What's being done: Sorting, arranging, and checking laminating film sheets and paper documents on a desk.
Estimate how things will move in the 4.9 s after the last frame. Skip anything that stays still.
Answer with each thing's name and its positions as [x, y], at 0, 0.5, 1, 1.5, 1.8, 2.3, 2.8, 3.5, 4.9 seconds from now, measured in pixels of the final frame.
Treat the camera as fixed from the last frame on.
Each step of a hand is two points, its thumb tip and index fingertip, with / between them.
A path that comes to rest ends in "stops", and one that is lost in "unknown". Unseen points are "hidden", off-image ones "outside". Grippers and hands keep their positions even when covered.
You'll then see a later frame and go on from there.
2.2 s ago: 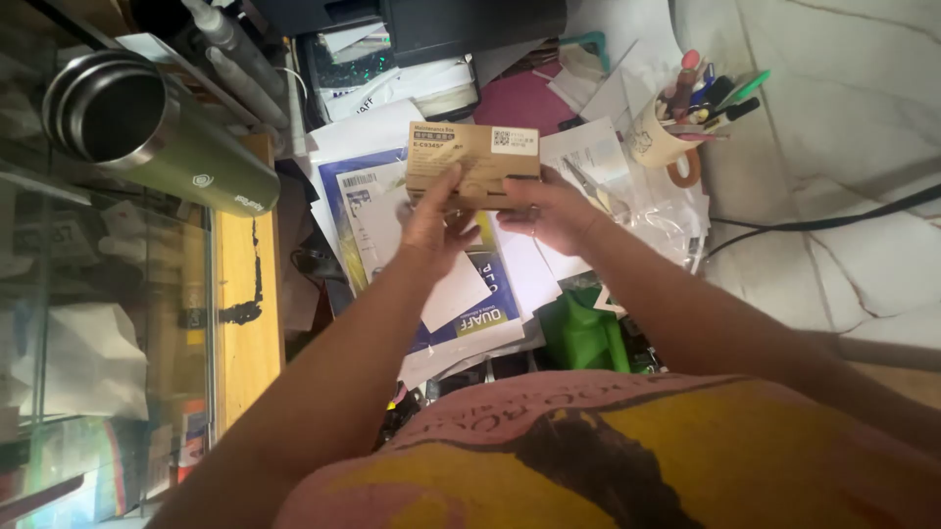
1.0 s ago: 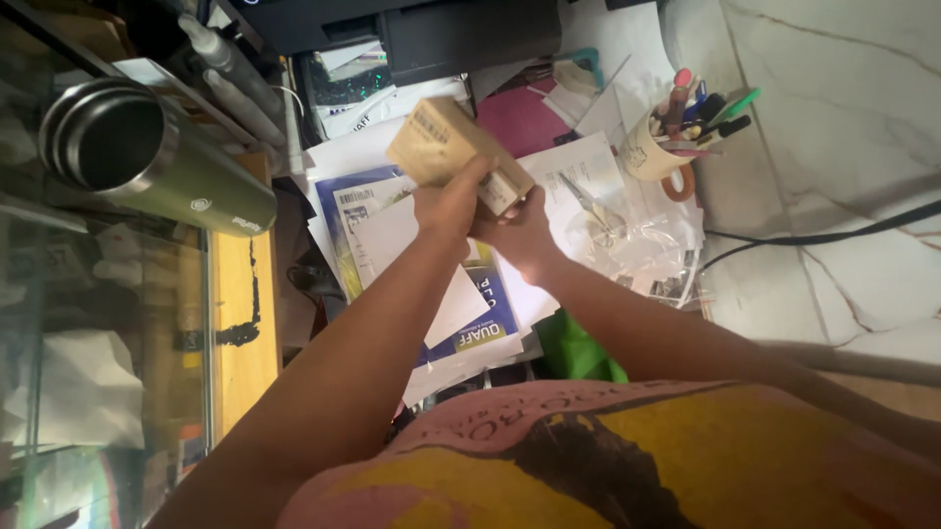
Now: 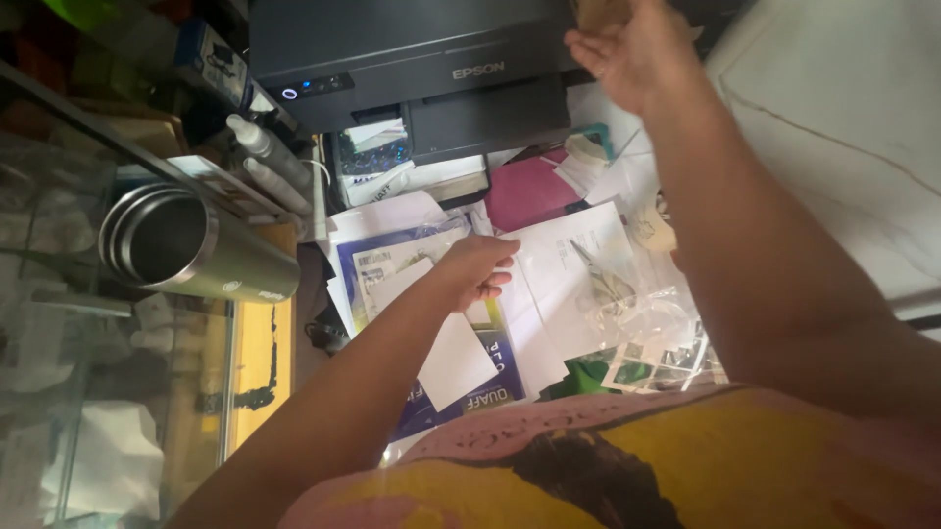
small white rectangular card: [448, 353] [448, 353] [448, 353] [404, 319] [402, 325] [400, 323] [474, 283] [539, 266] [543, 263]
blue Quaff laminating film pack: [412, 309] [412, 309] [412, 309] [403, 322] [407, 321] [421, 315] [414, 317] [424, 318] [434, 314]
left hand: [516, 243]/[514, 252] [443, 300]/[422, 292] [405, 348]/[356, 329] [422, 343]/[381, 328] [401, 352]/[357, 345] [399, 346]/[374, 344] [400, 338]/[370, 341] [396, 331]/[396, 329] [418, 343]/[391, 350]
right hand: outside/[595, 4] [539, 237]/[537, 232] [465, 330]/[484, 289] [450, 345]/[467, 310] [433, 347]/[455, 323] [417, 336]/[427, 335] [503, 300]/[504, 290] [559, 287]/[585, 260] [566, 259]/[561, 259]

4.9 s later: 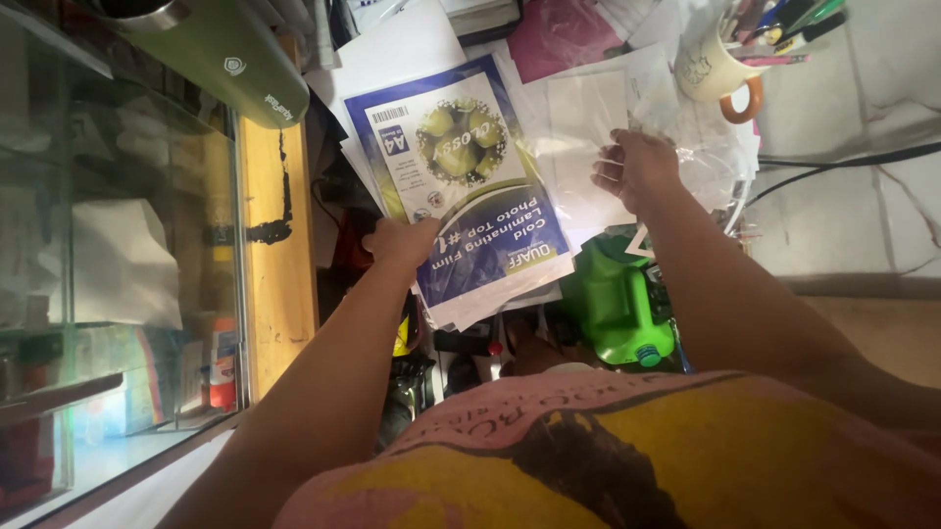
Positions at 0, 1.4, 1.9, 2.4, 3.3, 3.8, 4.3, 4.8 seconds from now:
blue Quaff laminating film pack: [457, 188] [467, 216] stops
clear plastic sleeve: [581, 125] [534, 110] [512, 129] [498, 175] [511, 213] [514, 222] [513, 250] [520, 222]
left hand: [434, 221]/[402, 227] [447, 144]/[453, 160] [469, 141]/[461, 121] [479, 171]/[477, 141] [464, 164]/[461, 206] [463, 166]/[454, 192] [482, 182]/[469, 214] [436, 129]/[456, 161]
right hand: [618, 135]/[611, 136] [582, 121]/[564, 122] [564, 139]/[610, 100] [523, 153]/[524, 148] [504, 158]/[517, 156] [504, 162]/[515, 170] [493, 200]/[503, 196] [511, 170]/[512, 174]

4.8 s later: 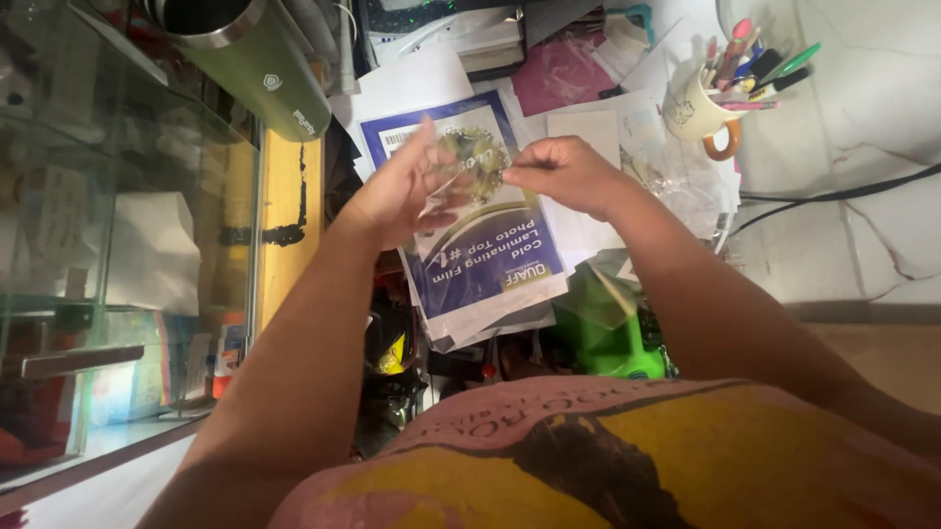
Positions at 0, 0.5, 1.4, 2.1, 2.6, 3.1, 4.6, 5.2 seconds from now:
clear plastic sleeve: [515, 228] [499, 211] [491, 211] [491, 208] [499, 186] [494, 169] [481, 163] [489, 155]
left hand: [440, 138]/[457, 168] [442, 166]/[446, 164] [458, 171]/[458, 169] [444, 167]/[447, 174] [436, 158]/[437, 173] [431, 144]/[437, 157] [423, 126]/[421, 148] [409, 120]/[414, 144]
right hand: [507, 179]/[508, 184] [524, 142]/[519, 144] [544, 121]/[549, 135] [551, 143]/[537, 146] [556, 144]/[555, 147] [548, 131]/[547, 126] [533, 134]/[531, 149] [569, 119]/[566, 144]

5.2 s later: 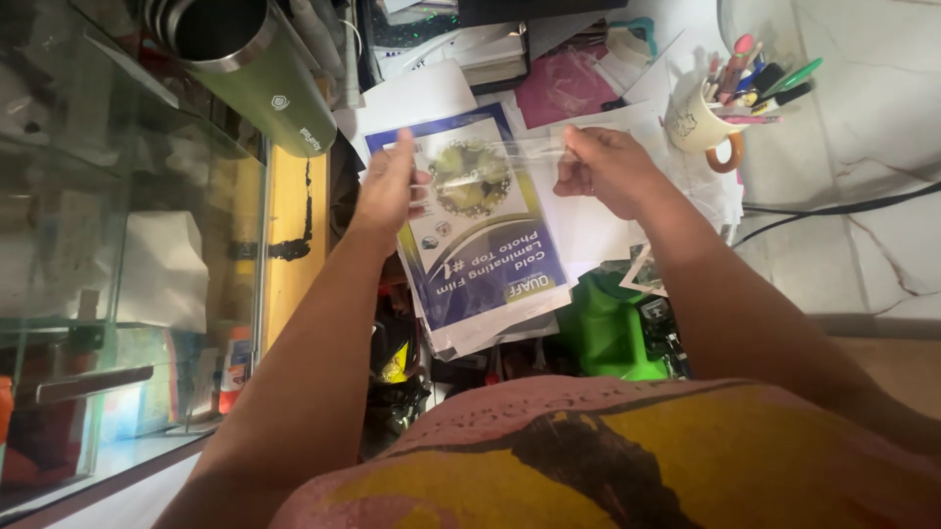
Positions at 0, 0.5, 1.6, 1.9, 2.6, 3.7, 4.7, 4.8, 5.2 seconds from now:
blue Quaff laminating film pack: [470, 222] [470, 222] [453, 216] [452, 217] [455, 208] [510, 123] [530, 134] stops
clear plastic sleeve: [490, 165] [485, 183] [455, 191] [454, 190] [467, 187] [566, 110] [588, 118] stops
left hand: [412, 131]/[417, 154] [452, 175]/[452, 184] [414, 246]/[376, 244] [421, 240]/[365, 245] [402, 238]/[397, 250] [370, 178]/[405, 186] [418, 156]/[415, 150] [426, 156]/[411, 130] [479, 162]/[450, 112]
right hand: [567, 129]/[565, 154] [543, 179]/[533, 177] [499, 199]/[528, 170] [496, 197]/[519, 181] [499, 187]/[497, 159] [592, 117]/[595, 102] [617, 129]/[605, 126] [618, 130]/[603, 128] [615, 139]/[597, 138]

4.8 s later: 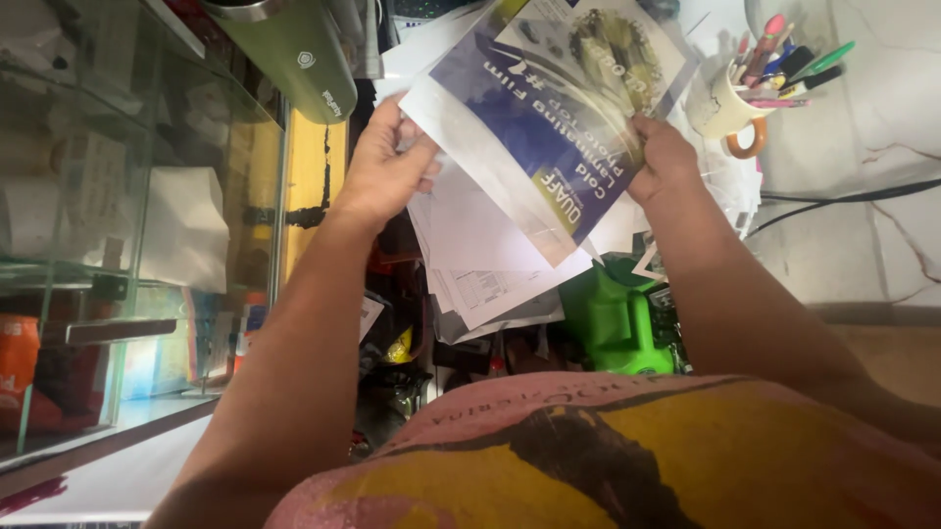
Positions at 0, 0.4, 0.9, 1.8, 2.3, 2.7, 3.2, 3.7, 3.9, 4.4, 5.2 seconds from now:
blue Quaff laminating film pack: [550, 118] [549, 114] [553, 107] [561, 101] [574, 86] [552, 61] [512, 62] [496, 87] [499, 100] [496, 128] [491, 124]
large white paper sheet: hidden hidden hidden hidden [484, 104] [508, 93] [501, 134] [519, 186] [515, 186] [502, 211] [493, 212]
left hand: [439, 137]/[425, 109] [494, 145]/[466, 91] [499, 157]/[510, 178] [514, 201]/[521, 155] [566, 231]/[544, 131] [620, 223]/[565, 87] [554, 148]/[536, 103] [497, 143]/[432, 86] [487, 142]/[453, 121] [468, 170]/[460, 147] [475, 174]/[450, 138]
right hand: [640, 115]/[623, 113] [635, 126]/[616, 124] [630, 131]/[613, 131] [625, 137]/[612, 132] [610, 141]/[598, 142] [594, 160]/[583, 153] [585, 153]/[575, 144] [573, 143]/[565, 137] [565, 154]/[551, 154] [558, 169]/[552, 211] [509, 176]/[497, 144]

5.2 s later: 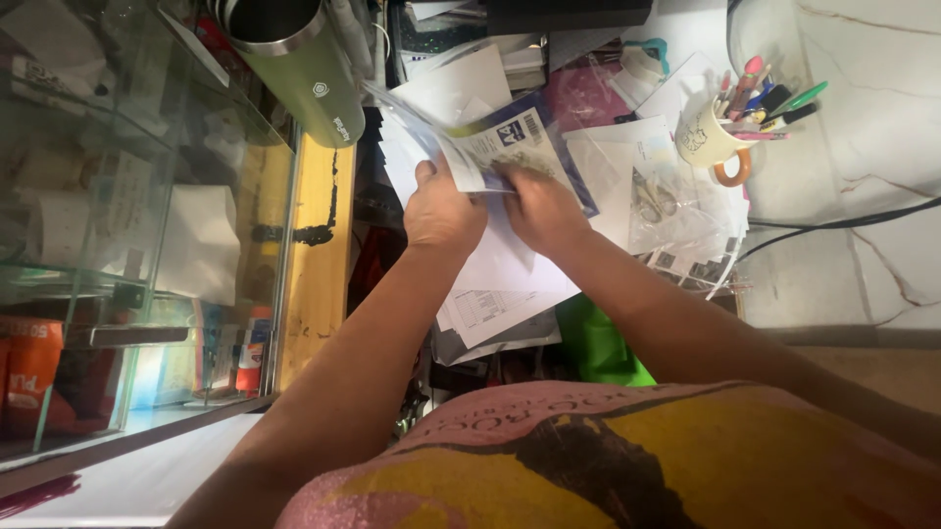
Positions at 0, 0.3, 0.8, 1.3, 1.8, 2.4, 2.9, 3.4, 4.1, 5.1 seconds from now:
blue Quaff laminating film pack: [493, 147] [474, 145] [469, 137] [474, 109] [512, 66] [546, 52] [480, 117] [476, 108] [466, 107] [501, 102]
clear plastic sleeve: hidden hidden hidden hidden hidden hidden [502, 164] [515, 139] [645, 139] hidden
large white paper sheet: [497, 228] [493, 222] [483, 220] [481, 230] [482, 231] [459, 242] stops
left hand: [477, 194]/[454, 159] [459, 223]/[426, 171] [464, 210]/[440, 174] [418, 233]/[408, 207] [440, 243]/[404, 194] [600, 196]/[513, 56] [471, 115]/[474, 87] [460, 91]/[463, 64] [417, 55]/[421, 24] [430, 69]/[439, 49]
right hand: [509, 196]/[498, 165] [523, 172]/[512, 149] [523, 159]/[526, 155] [547, 133]/[561, 135] [577, 92]/[573, 79] [566, 50]/[563, 38] [489, 138]/[473, 103] [514, 159]/[526, 94] [652, 147]/[685, 119] [587, 99]/[586, 67]

